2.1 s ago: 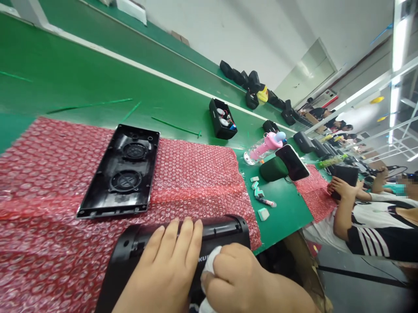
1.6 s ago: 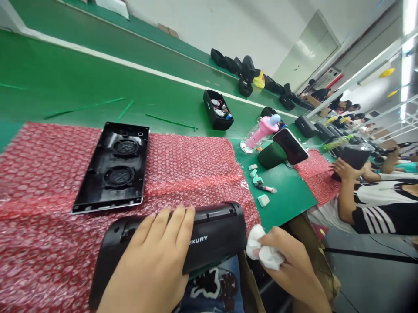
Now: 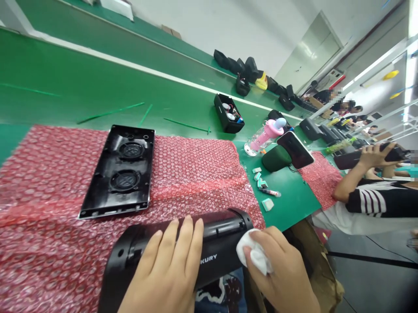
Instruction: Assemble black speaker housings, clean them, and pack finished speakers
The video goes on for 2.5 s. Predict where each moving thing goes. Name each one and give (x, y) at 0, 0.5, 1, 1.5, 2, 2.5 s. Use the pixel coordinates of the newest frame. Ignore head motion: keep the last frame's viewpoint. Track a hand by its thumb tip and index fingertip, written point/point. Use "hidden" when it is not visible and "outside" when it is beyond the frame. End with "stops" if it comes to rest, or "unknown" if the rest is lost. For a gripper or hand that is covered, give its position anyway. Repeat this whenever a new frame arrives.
black Merkury speaker: (180, 259) (177, 257) (174, 257) (169, 259) (177, 259) (185, 262)
white cleaning cloth: (253, 252) (202, 235) (205, 238) (200, 238) (230, 216) (250, 218)
left hand: (194, 267)/(201, 223) (185, 256)/(193, 220) (186, 259)/(201, 213) (187, 257)/(192, 210) (188, 256)/(187, 210) (193, 266)/(185, 228)
right hand: (251, 244)/(248, 241) (210, 217)/(210, 236) (211, 228)/(208, 244) (200, 220)/(196, 235) (234, 211)/(232, 222) (254, 207)/(253, 216)

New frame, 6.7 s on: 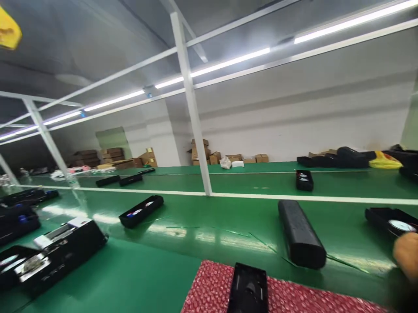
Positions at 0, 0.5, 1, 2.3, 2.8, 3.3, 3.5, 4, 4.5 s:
black speaker cover shell: (249, 291) (249, 291) (245, 293) outside outside outside outside outside hidden
black speaker housing with drivers: hidden (328, 195) outside hidden outside hidden hidden hidden hidden

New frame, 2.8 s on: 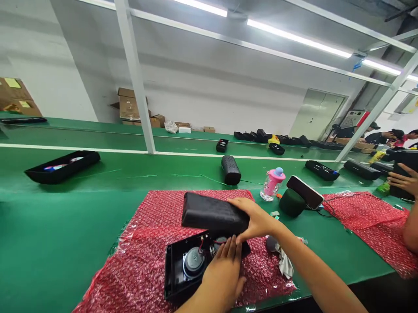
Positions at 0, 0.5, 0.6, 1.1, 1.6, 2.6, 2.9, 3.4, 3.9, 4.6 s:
black speaker cover shell: (217, 214) (210, 245) (206, 248) (204, 251) (209, 238) (210, 305) (210, 286) (211, 285) (207, 292) (195, 167)
black speaker housing with drivers: (199, 263) (205, 270) (204, 275) (206, 274) (212, 254) (208, 279) (209, 259) (212, 260) (205, 266) (206, 169)
left hand: (242, 275)/(241, 242) (188, 306)/(197, 282) (179, 299)/(167, 247) (180, 304)/(174, 244) (168, 243)/(163, 210) outside/(174, 281) outside/(169, 264) outside/(169, 259) outside/(171, 273) (179, 140)/(180, 152)
right hand: (235, 244)/(226, 200) (232, 275)/(217, 227) (234, 277)/(217, 228) (232, 279)/(212, 233) (229, 205)/(223, 186) outside/(244, 263) (245, 300)/(232, 277) (243, 291)/(228, 273) (232, 290)/(211, 259) (198, 179)/(205, 157)

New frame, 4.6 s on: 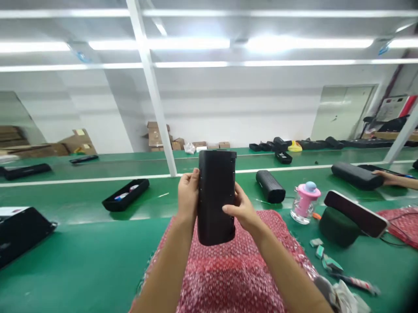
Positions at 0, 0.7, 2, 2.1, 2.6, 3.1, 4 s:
black speaker cover shell: (216, 197) (227, 197) (235, 205) (235, 205) (233, 202) (235, 203) (235, 206)
black speaker housing with drivers: (227, 198) (239, 196) (248, 204) stops
left hand: (198, 169)/(200, 179) (231, 207)/(208, 174) (243, 215)/(215, 179) (243, 215)/(214, 179) (238, 211)/(215, 180) stops
right hand: (220, 210)/(224, 181) (228, 208)/(236, 178) (238, 216)/(242, 181) (237, 216)/(242, 181) (232, 212)/(237, 184) stops

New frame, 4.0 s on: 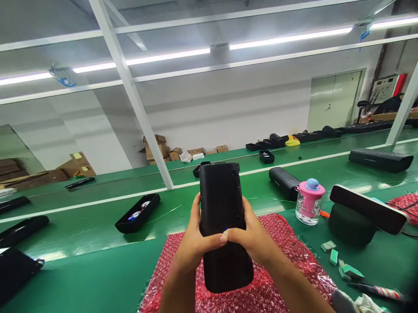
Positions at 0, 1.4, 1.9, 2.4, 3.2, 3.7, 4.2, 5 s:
black speaker cover shell: (224, 224) (263, 231) (260, 229) (246, 229) (244, 232) (242, 230) (239, 230) (209, 229)
black speaker housing with drivers: (238, 222) (250, 230) (246, 229) (263, 230) (260, 233) (258, 231) (255, 231) (229, 226)
left hand: (228, 233)/(204, 194) (272, 255)/(235, 198) (266, 247)/(234, 197) (258, 231)/(222, 201) (245, 223)/(222, 200) (243, 228)/(224, 200) (244, 223)/(221, 200) (190, 203)/(213, 201)

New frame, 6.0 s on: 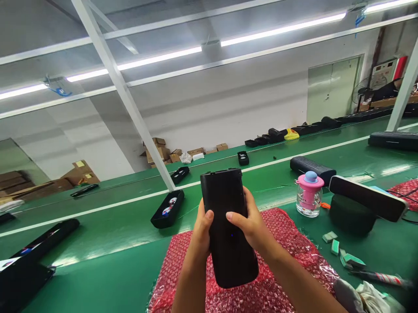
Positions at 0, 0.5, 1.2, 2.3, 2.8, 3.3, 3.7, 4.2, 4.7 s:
black speaker cover shell: (227, 228) (227, 234) (228, 236) (227, 235) (226, 235) (224, 235) (222, 237) (221, 233) (218, 234)
left hand: (211, 208)/(213, 191) (218, 215)/(215, 196) (218, 217)/(215, 195) (224, 225)/(215, 197) (224, 227)/(214, 195) (221, 225)/(214, 195) (217, 231)/(213, 194) (222, 234)/(206, 194) (217, 233)/(205, 195)
right hand: (225, 213)/(233, 187) (224, 211)/(233, 190) (226, 217)/(235, 190) (227, 219)/(231, 190) (226, 223)/(232, 188) (225, 239)/(229, 189) (224, 242)/(234, 188) (223, 227)/(235, 189) (225, 249)/(232, 186)

